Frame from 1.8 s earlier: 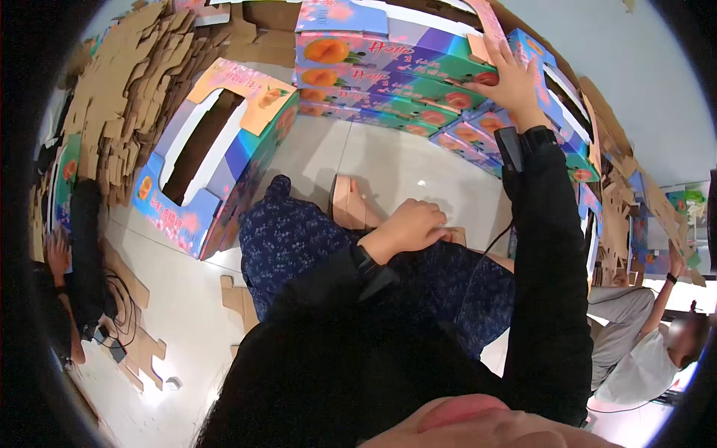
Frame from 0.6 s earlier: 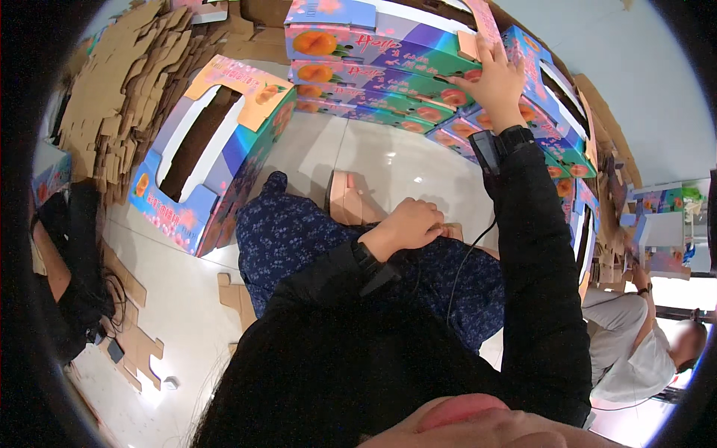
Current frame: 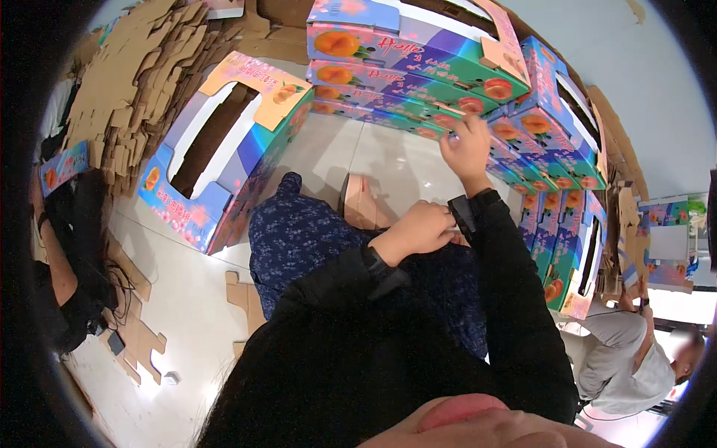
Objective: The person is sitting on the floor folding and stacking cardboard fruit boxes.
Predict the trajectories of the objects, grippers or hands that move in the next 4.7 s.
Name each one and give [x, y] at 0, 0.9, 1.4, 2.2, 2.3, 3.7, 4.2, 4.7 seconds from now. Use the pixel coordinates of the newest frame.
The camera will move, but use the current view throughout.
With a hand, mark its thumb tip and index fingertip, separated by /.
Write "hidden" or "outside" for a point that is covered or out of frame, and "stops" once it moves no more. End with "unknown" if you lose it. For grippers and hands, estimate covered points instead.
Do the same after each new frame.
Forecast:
colorful peach-print cardboard box: [224, 146] [224, 146] [224, 146] [224, 146] [224, 146] [227, 136] [182, 153] [432, 205]
left hand: [448, 235]/[446, 229] [439, 234]/[435, 230] [435, 235]/[429, 234] [437, 228]/[435, 220] [436, 228]/[435, 219] [246, 175]/[203, 144] [227, 215]/[167, 201] [344, 258]/[357, 238]
right hand: [445, 130]/[454, 109] [416, 95]/[413, 94] [408, 92]/[403, 93] [465, 145]/[452, 139] [468, 156]/[454, 150] [470, 235]/[473, 224] [464, 242]/[471, 224] [472, 284]/[506, 215]

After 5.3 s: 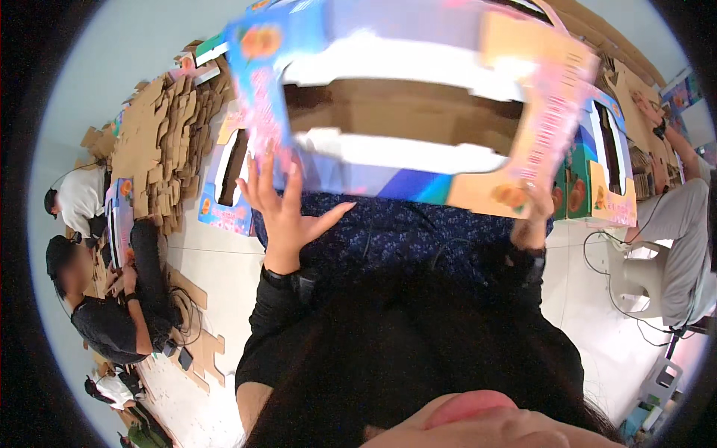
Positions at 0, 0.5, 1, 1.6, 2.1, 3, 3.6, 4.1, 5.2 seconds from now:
colorful peach-print cardboard box: [409, 112] [639, 143] [620, 144] [618, 148] [620, 158] [630, 154] [630, 154] hidden hidden
left hand: [345, 201]/[300, 159] [319, 179]/[310, 156] [315, 183]/[313, 167] [319, 196]/[316, 178] [287, 213]/[275, 195] [295, 210]/[272, 195] [318, 190]/[308, 168] [297, 182]/[289, 170] unknown
right hand: [527, 187]/[527, 169] [640, 220]/[637, 204] [636, 209]/[630, 198] [615, 204]/[638, 225] [592, 194]/[623, 199] [574, 198]/[578, 185] [486, 179]/[477, 179] [465, 189]/[459, 189] [463, 189]/[457, 189]

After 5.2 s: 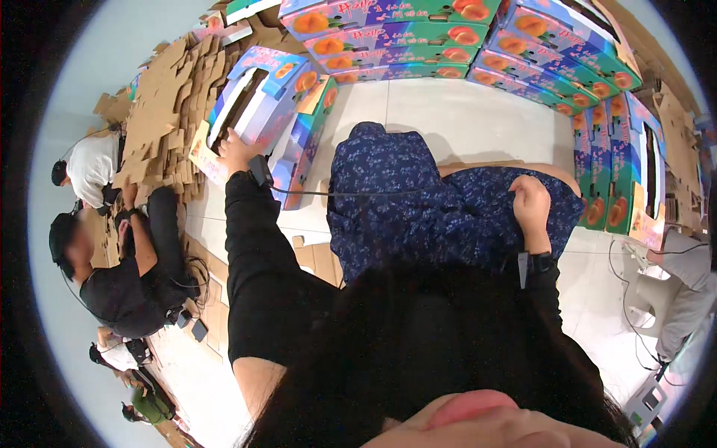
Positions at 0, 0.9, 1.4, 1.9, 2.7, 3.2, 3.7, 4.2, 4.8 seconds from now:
colorful peach-print cardboard box: hidden [236, 138] [219, 157] [244, 122] [238, 133] [219, 165] [308, 142] [413, 80] [662, 179]
right hand: [521, 187]/[516, 185] [377, 90]/[379, 87] [216, 285]/[205, 308] [452, 217]/[440, 202] [486, 218]/[484, 212] [448, 173]/[445, 149] [515, 202]/[516, 46] [530, 175]/[551, 77] [670, 258]/[670, 237]

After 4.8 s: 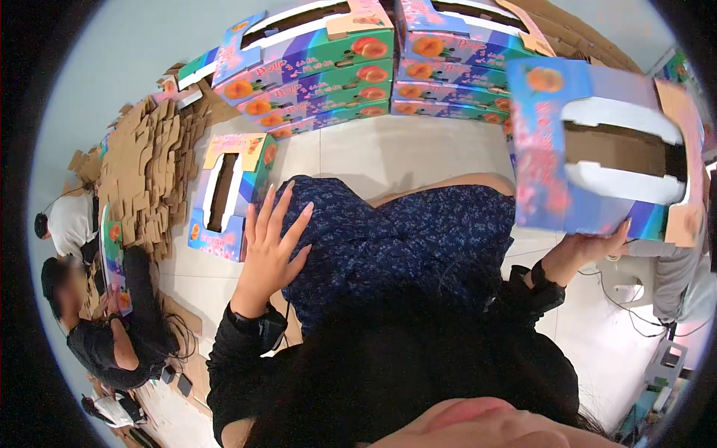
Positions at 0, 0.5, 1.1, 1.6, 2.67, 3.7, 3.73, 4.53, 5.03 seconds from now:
colorful peach-print cardboard box: [607, 151] [606, 182] [605, 155] [599, 139] [601, 146] [600, 141] [600, 141] [597, 135] [597, 135]
left hand: [304, 248]/[309, 209] [305, 252]/[311, 215] [308, 255]/[314, 220] [298, 249]/[300, 215] [290, 246]/[288, 213] [289, 244]/[286, 214] [289, 244]/[285, 213] [289, 243]/[280, 215] [288, 238]/[280, 211]
right hand: [627, 220]/[622, 201] [592, 194]/[612, 189] [596, 131]/[607, 135] [610, 187]/[624, 192] [623, 206]/[632, 233] [614, 192]/[622, 199] [614, 192]/[621, 198] [540, 203]/[576, 220] [531, 216]/[539, 214]

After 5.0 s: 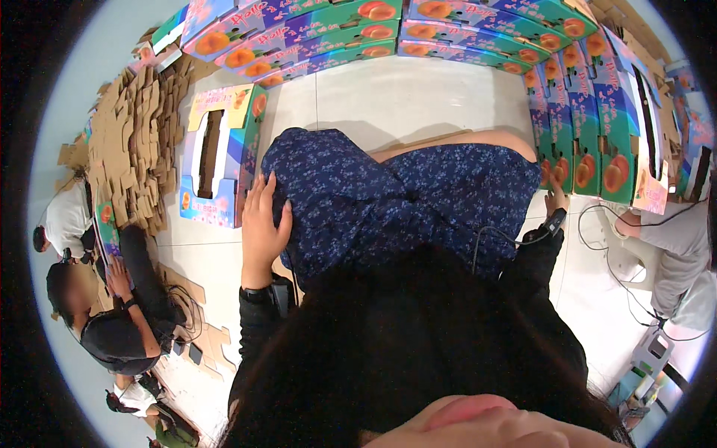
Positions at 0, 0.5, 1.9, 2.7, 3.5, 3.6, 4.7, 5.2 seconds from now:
colorful peach-print cardboard box: [220, 155] [220, 155] [221, 151] [220, 171] [290, 110] [295, 111] [354, 124] [681, 142]
left hand: [284, 203]/[273, 174] [285, 202]/[273, 172] [246, 184]/[208, 172] [250, 209]/[212, 204] [280, 213]/[240, 186] [286, 213]/[246, 185] [306, 201]/[264, 181] [335, 170]/[314, 135]
right hand: [546, 178]/[554, 176] [553, 175]/[554, 178] [512, 146]/[527, 137] [512, 143]/[524, 136] [441, 170]/[470, 117] [437, 168]/[468, 115] [495, 166]/[496, 134] [683, 225]/[681, 205]

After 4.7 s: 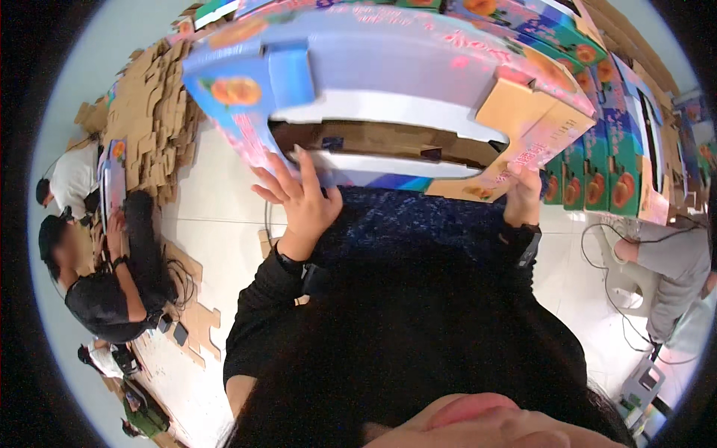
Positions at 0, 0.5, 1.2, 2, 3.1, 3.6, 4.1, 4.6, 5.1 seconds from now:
colorful peach-print cardboard box: [387, 112] [678, 154] [661, 139] [661, 141] [655, 130] stops
left hand: [328, 180]/[297, 148] [362, 152]/[349, 116] unknown
right hand: [507, 166]/[510, 140] [682, 233]/[680, 217] [686, 212]/[674, 201] [684, 220]/[672, 214] [653, 151]/[668, 141] [653, 152]/[668, 141] [655, 138]/[668, 136] [503, 73]/[511, 40] [426, 134]/[425, 119]

